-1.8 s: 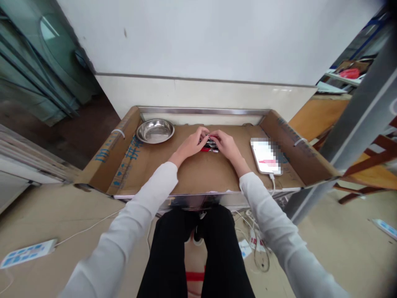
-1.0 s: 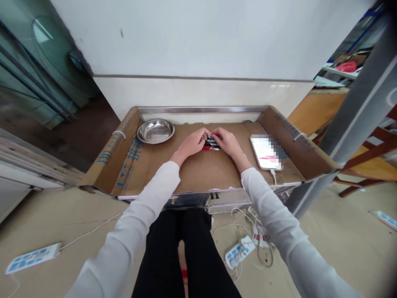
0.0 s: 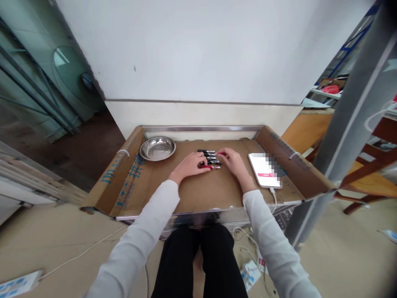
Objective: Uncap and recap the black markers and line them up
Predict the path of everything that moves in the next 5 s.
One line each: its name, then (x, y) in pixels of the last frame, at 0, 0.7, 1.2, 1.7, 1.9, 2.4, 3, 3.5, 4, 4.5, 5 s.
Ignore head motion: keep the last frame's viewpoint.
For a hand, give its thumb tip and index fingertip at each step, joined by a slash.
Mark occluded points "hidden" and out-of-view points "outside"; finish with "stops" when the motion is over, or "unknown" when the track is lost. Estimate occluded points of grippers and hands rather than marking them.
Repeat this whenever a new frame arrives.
red marker: (211, 166) (206, 152) (205, 151) (191, 154) (185, 162) (185, 160) (178, 161) stops
left hand: (210, 169)/(206, 166) (204, 154)/(202, 153) (205, 154)/(203, 151) (194, 157)/(194, 154) (186, 164)/(187, 161) (184, 163)/(187, 159) (203, 167)/(200, 167) (213, 154)/(214, 152) (211, 152)/(213, 151) (212, 152)/(214, 151) (212, 158)/(214, 152)
right hand: (220, 155)/(218, 155) (221, 153)/(217, 153) (217, 154)/(214, 145) (220, 156)/(213, 152) (221, 157)/(214, 159) (221, 161)/(216, 164) (221, 163)/(219, 162) (221, 155)/(218, 154) (220, 153)/(217, 152) (219, 153)/(218, 151) (219, 155)/(215, 155)

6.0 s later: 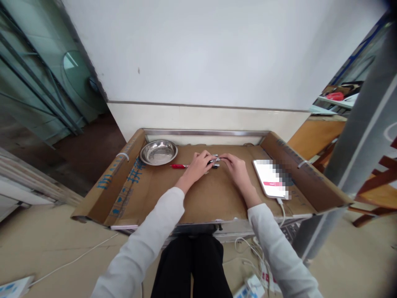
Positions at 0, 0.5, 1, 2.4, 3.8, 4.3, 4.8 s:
black marker: (213, 161) (210, 160) (187, 168) (182, 170) stops
black marker: (209, 164) (209, 164) (209, 164) (213, 165) (211, 167) (191, 170) (181, 175)
small thin dark tool: (222, 158) (219, 163) (216, 167) (218, 166) (218, 163) (215, 165) (212, 166)
left hand: (214, 163)/(216, 158) (211, 160)/(213, 156) (187, 171)/(189, 167) (211, 168)/(211, 167) (213, 169)/(212, 165) (194, 171)/(193, 167) (188, 173)/(191, 168)
right hand: (225, 159)/(219, 159) (215, 167)/(221, 146) (220, 168)/(215, 169) (219, 168)/(217, 166) (221, 165)/(215, 163) (224, 164)/(216, 157) (218, 167)/(214, 164)

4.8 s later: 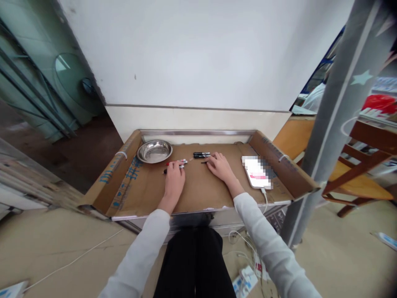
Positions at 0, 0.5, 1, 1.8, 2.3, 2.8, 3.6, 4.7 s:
small thin dark tool: (204, 163) (205, 163) hidden hidden hidden hidden (217, 157) hidden
left hand: (181, 169)/(184, 165) (192, 160)/(191, 160) (192, 163)/(190, 163) (201, 161)/(201, 161) (201, 159)/(202, 158) (204, 161)/(204, 160) (203, 165)/(205, 157) (200, 162)/(201, 159)
right hand: (209, 163)/(206, 161) (207, 164)/(207, 163) (211, 162)/(210, 163) (209, 160)/(206, 160) (209, 160)/(206, 160) (211, 159)/(208, 158) (219, 158)/(217, 157) (210, 163)/(204, 153)

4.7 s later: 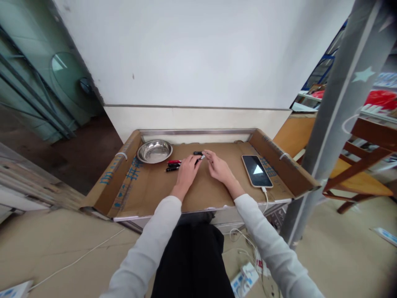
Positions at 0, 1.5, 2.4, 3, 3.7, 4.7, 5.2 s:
black marker: (199, 160) (180, 171) (178, 172) (178, 172) (185, 168) (176, 171) (176, 171)
black marker: (198, 153) (198, 153) (198, 153) (198, 153) (198, 153) (205, 158) (200, 159)
small thin dark tool: hidden (204, 159) (204, 160) (209, 158) (214, 155) hidden hidden
left hand: (200, 162)/(201, 158) (198, 173)/(198, 172) (201, 162)/(201, 161) (199, 161)/(200, 158) (183, 170)/(187, 166) (206, 161)/(205, 158) (202, 160)/(203, 158)
right hand: (210, 162)/(204, 152) (206, 160)/(208, 160) (208, 159)/(205, 160) (203, 165)/(200, 163) (215, 157)/(215, 157) (212, 158)/(208, 156) (210, 164)/(205, 150)

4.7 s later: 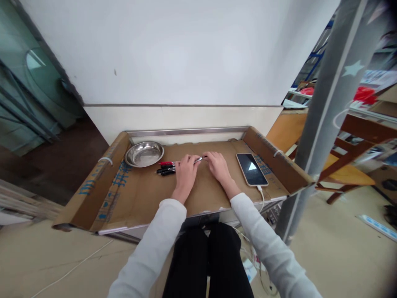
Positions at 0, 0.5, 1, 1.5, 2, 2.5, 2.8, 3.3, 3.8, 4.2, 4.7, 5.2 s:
black marker: (198, 160) (194, 161) (178, 175) (168, 178) (168, 178) (178, 175) (178, 174) (178, 177) (194, 169) (198, 156) (195, 153) (197, 158)
left hand: (200, 162)/(199, 159) (196, 162)/(197, 159) (181, 176)/(182, 172) (196, 182)/(201, 179) (195, 184)/(200, 180) (178, 180)/(180, 175) (175, 182)/(176, 177) (175, 180)/(175, 176) (197, 169)/(198, 167) (200, 156)/(199, 150) (191, 149)/(189, 140) (196, 159)/(197, 158)
right hand: (206, 158)/(203, 157) (204, 166)/(198, 151) (212, 164)/(207, 159) (212, 163)/(207, 159) (213, 163)/(207, 159) (212, 163)/(207, 160) (212, 163)/(208, 160) (212, 164)/(208, 160) (199, 159)/(196, 162) (201, 154)/(200, 155) (201, 156)/(200, 155) (212, 148)/(213, 146)

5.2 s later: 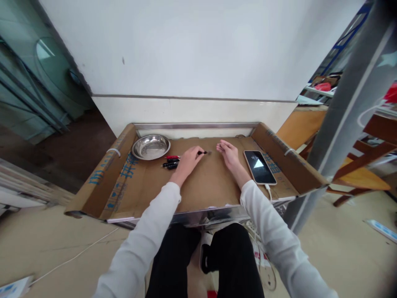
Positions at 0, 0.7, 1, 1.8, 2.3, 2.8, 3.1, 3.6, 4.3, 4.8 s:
black marker: (172, 167) (172, 167) (172, 167) (180, 164) (179, 168) (201, 153) (206, 150) (196, 154) (202, 156) (202, 156)
left hand: (202, 154)/(203, 153) (205, 160)/(203, 156) (204, 158)/(202, 157) (174, 166)/(172, 162) (176, 173)/(174, 169) (205, 150)/(201, 141) (205, 147)/(205, 141) (188, 153)/(187, 151) (199, 159)/(202, 158) (199, 161)/(201, 160)
right hand: (219, 143)/(220, 142) (207, 160)/(208, 156) (211, 158)/(210, 158) (201, 158)/(202, 157) (204, 154)/(201, 149) (205, 151)/(203, 150) (207, 149)/(205, 148) (210, 150)/(210, 148) (207, 155)/(207, 148) (207, 163)/(206, 156)

